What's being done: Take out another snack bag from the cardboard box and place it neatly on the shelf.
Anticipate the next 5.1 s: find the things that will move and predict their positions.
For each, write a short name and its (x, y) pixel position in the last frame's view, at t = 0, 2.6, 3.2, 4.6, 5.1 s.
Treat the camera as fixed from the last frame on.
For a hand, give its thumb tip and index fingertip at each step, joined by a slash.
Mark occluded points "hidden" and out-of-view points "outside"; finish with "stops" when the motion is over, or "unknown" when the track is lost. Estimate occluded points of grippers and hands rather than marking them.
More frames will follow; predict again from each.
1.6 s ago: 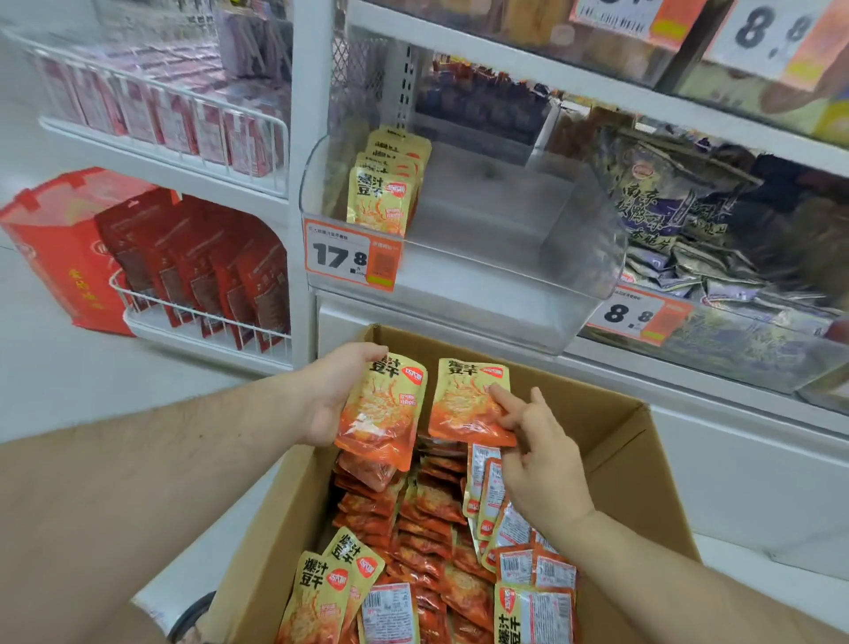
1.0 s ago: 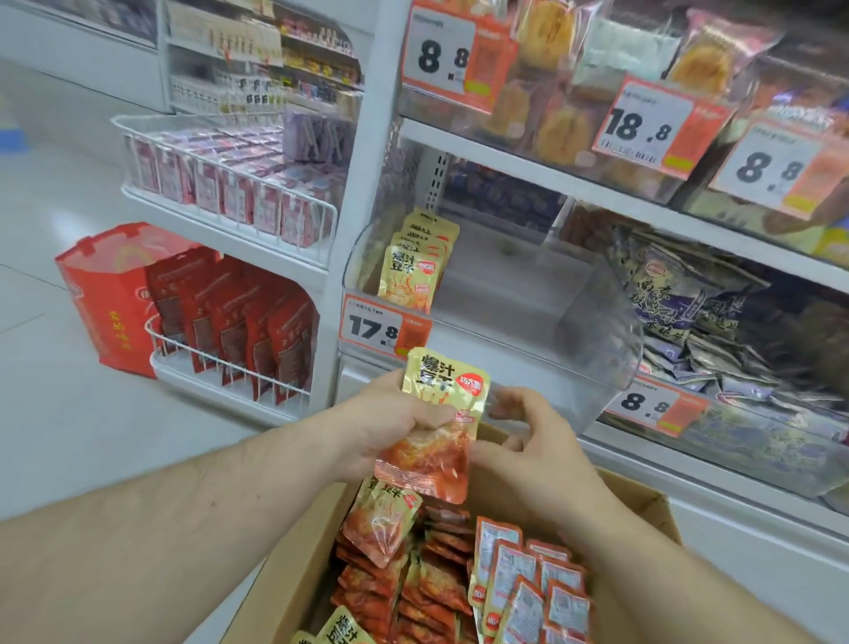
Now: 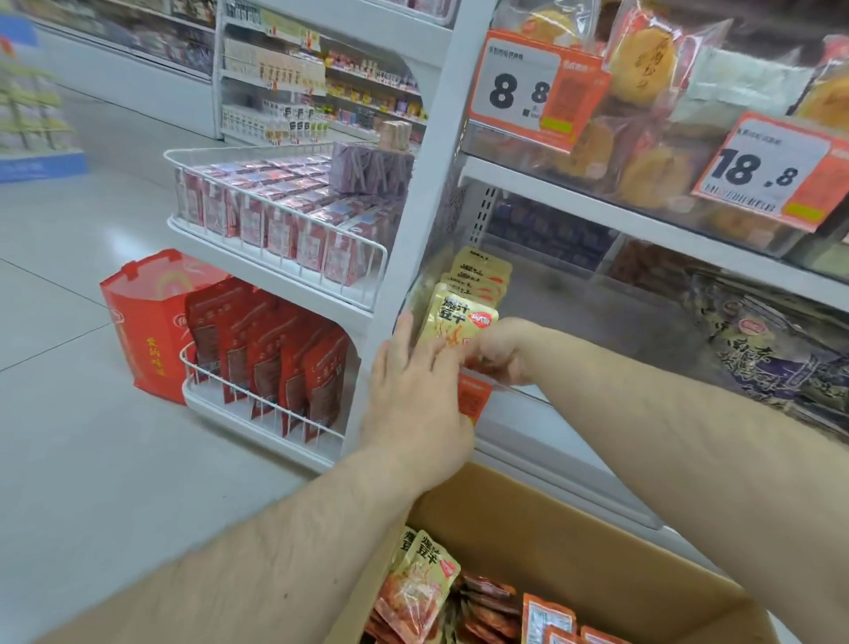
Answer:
yellow-orange snack bag: (417, 587) hidden (480, 603) (527, 575) (523, 494)
yellow-orange snack bag: hidden outside outside (510, 510) hidden
left hand: (458, 392)/(460, 334) outside (496, 633)/(496, 615) (539, 613)/(587, 552) (539, 519)/(558, 456)
right hand: (453, 361)/(454, 359) outside outside (534, 521)/(574, 507) (532, 496)/(539, 475)

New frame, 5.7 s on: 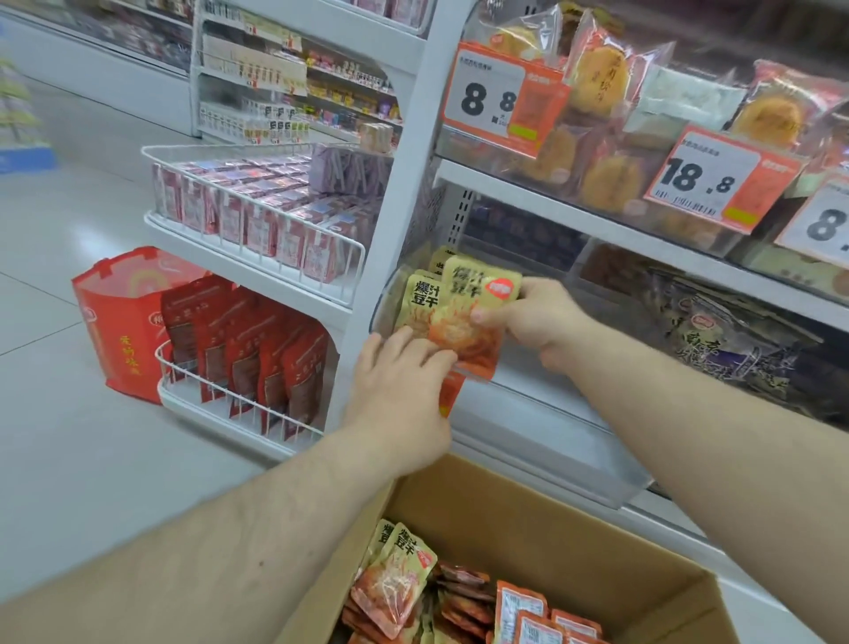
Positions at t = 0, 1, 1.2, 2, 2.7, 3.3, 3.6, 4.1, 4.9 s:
yellow-orange snack bag: (470, 316) (431, 321) stops
yellow-orange snack bag: (394, 579) (394, 579) (394, 579) (394, 579) (441, 537) (428, 551) (436, 550) (455, 502) (540, 303)
yellow-orange snack bag: hidden hidden hidden hidden outside outside (551, 540) hidden hidden
left hand: (441, 403)/(454, 340) (437, 403)/(454, 336) (457, 405)/(469, 359) (449, 548)/(449, 545) (450, 539)/(427, 467) (431, 552)/(449, 531) (434, 554)/(465, 528) (463, 514)/(471, 480) (440, 380)/(450, 342)
right hand: (472, 325)/(474, 304) (428, 329)/(463, 333) (462, 320)/(491, 325) (493, 585)/(479, 583) (531, 599)/(532, 577) outside (558, 576)/(561, 583) (485, 604)/(476, 561) (542, 314)/(554, 308)

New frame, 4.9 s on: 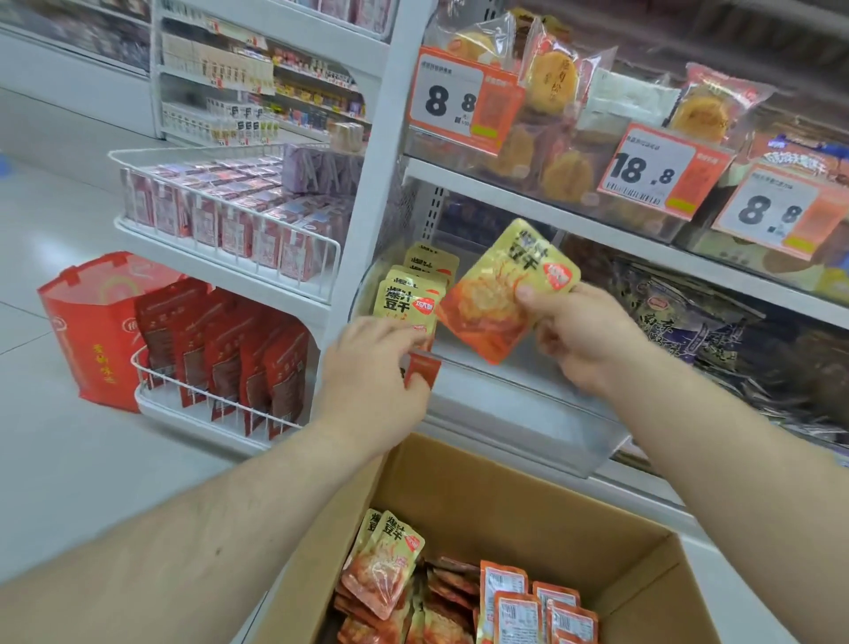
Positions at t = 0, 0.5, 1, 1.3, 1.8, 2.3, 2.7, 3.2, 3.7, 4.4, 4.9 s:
yellow-orange snack bag: (507, 291) (400, 322) (402, 317) (404, 314) (401, 339) stops
yellow-orange snack bag: (383, 563) (383, 563) (383, 563) (383, 563) (383, 563) (383, 563) (410, 569) (414, 556) (412, 547) (456, 497) (449, 437)
yellow-orange snack bag: hidden hidden hidden hidden outside outside (520, 628) (505, 613) (515, 552) hidden hidden
left hand: (416, 366)/(425, 331) (416, 401)/(430, 337) (420, 400)/(429, 332) (423, 399)/(430, 332) (452, 483)/(462, 463) (469, 567)/(473, 549) (474, 528)/(436, 571) (433, 554)/(433, 542) (427, 533)/(420, 523) (466, 492)/(473, 464) (468, 433)/(475, 394)
right hand: (509, 300)/(519, 294) (398, 347)/(401, 331) (400, 328)/(416, 333) (389, 335)/(399, 334) (505, 424)/(503, 433) outside/(527, 587) (512, 578)/(512, 576) (496, 607)/(519, 612) (524, 579)/(541, 586) (531, 523)/(516, 495) (459, 434)/(459, 427)

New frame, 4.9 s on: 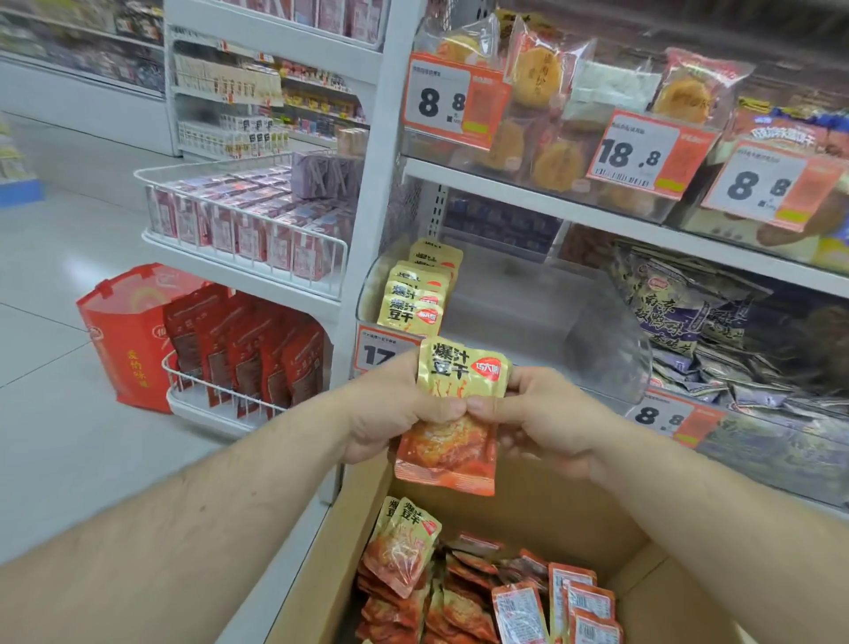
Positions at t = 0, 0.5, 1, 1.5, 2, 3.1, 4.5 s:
yellow-orange snack bag: (452, 416) (438, 294) (409, 319) stops
yellow-orange snack bag: (402, 544) (402, 544) (402, 544) (402, 544) (402, 544) (415, 571) (457, 541)
yellow-orange snack bag: (520, 617) (520, 617) (520, 617) (520, 617) (520, 617) (533, 628) (540, 519)
left hand: (469, 410)/(475, 374) (404, 368)/(419, 337) (409, 374)/(421, 354) (417, 372)/(424, 361) (448, 399)/(464, 381) (473, 552)/(468, 560) (462, 530)/(465, 526)
right hand: (460, 411)/(460, 405) (438, 301)/(445, 288) (412, 334)/(424, 322) (401, 350)/(394, 345) (475, 319)/(480, 318) (550, 607)/(536, 590) (555, 544)/(561, 549)

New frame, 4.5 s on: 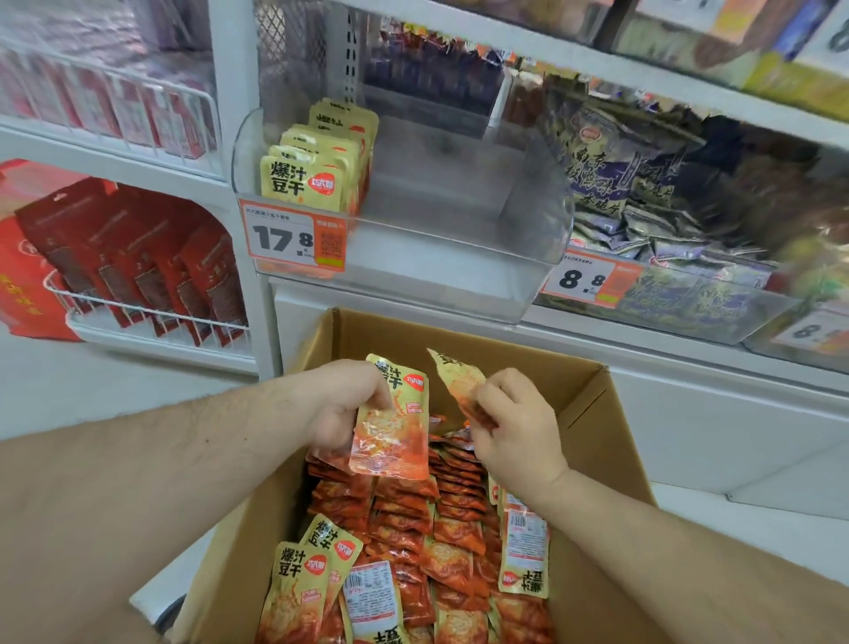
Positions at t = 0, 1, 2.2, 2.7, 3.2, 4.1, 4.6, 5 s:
yellow-orange snack bag: (391, 418) (361, 306) (298, 198) stops
yellow-orange snack bag: hidden (340, 431) (340, 431) (340, 431) (340, 431) (353, 438) (397, 430) (392, 442)
left hand: (388, 407)/(394, 403) (376, 281)/(386, 252) (295, 245)/(285, 212) (320, 292)/(316, 279) (376, 389)/(378, 392) (373, 424)/(371, 427) (407, 424)/(405, 426) (410, 435)/(412, 421)
right hand: (478, 406)/(482, 409) (373, 306)/(374, 277) (315, 212)/(312, 223) (343, 187)/(351, 186) (435, 482)/(433, 479) (438, 469)/(434, 471) (453, 475)/(432, 444) (518, 482)/(523, 451)

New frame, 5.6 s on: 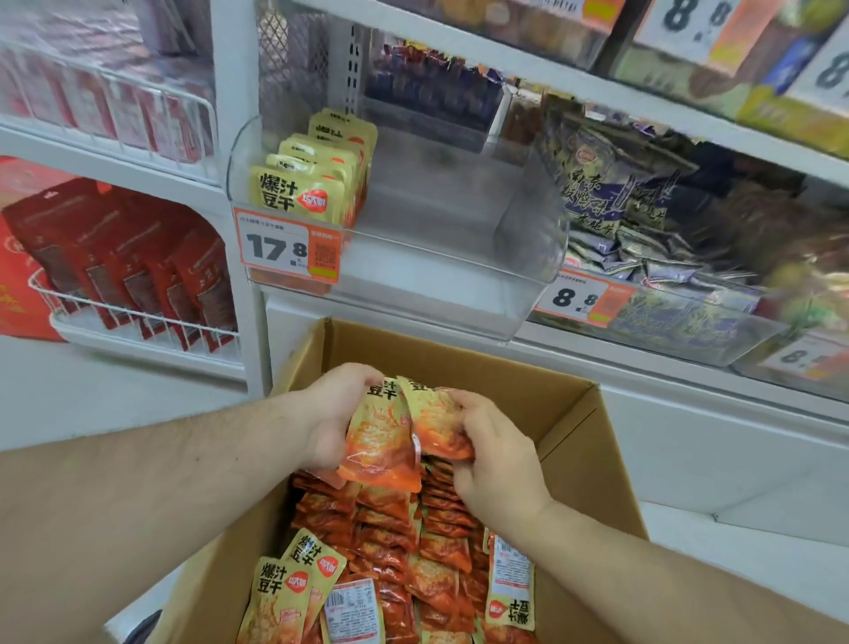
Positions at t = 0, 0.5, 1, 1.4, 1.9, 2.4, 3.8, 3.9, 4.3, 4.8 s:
yellow-orange snack bag: (296, 212) (296, 212) (296, 212) (296, 212) (296, 212) (321, 173) (298, 196) hidden hidden hidden
yellow-orange snack bag: (381, 434) (382, 377) (378, 312) (414, 213) (427, 192) (418, 177) (356, 198) (335, 215) (307, 226) (305, 223)
left hand: (383, 381)/(405, 414) (393, 367)/(396, 341) (390, 298)/(387, 257) (277, 188)/(279, 194) (268, 186)/(276, 167) (405, 193)/(389, 137) (302, 203)/(298, 128) (278, 199)/(296, 139) (252, 120)/(237, 111) (292, 171)/(266, 142)
right hand: (460, 448)/(450, 414) (400, 396)/(414, 344) (381, 323)/(369, 285) (406, 222)/(413, 191) (421, 198)/(433, 166) (424, 181)/(434, 137) (361, 204)/(356, 171) (343, 219)/(334, 197) (309, 220)/(305, 227) (347, 132)/(350, 216)

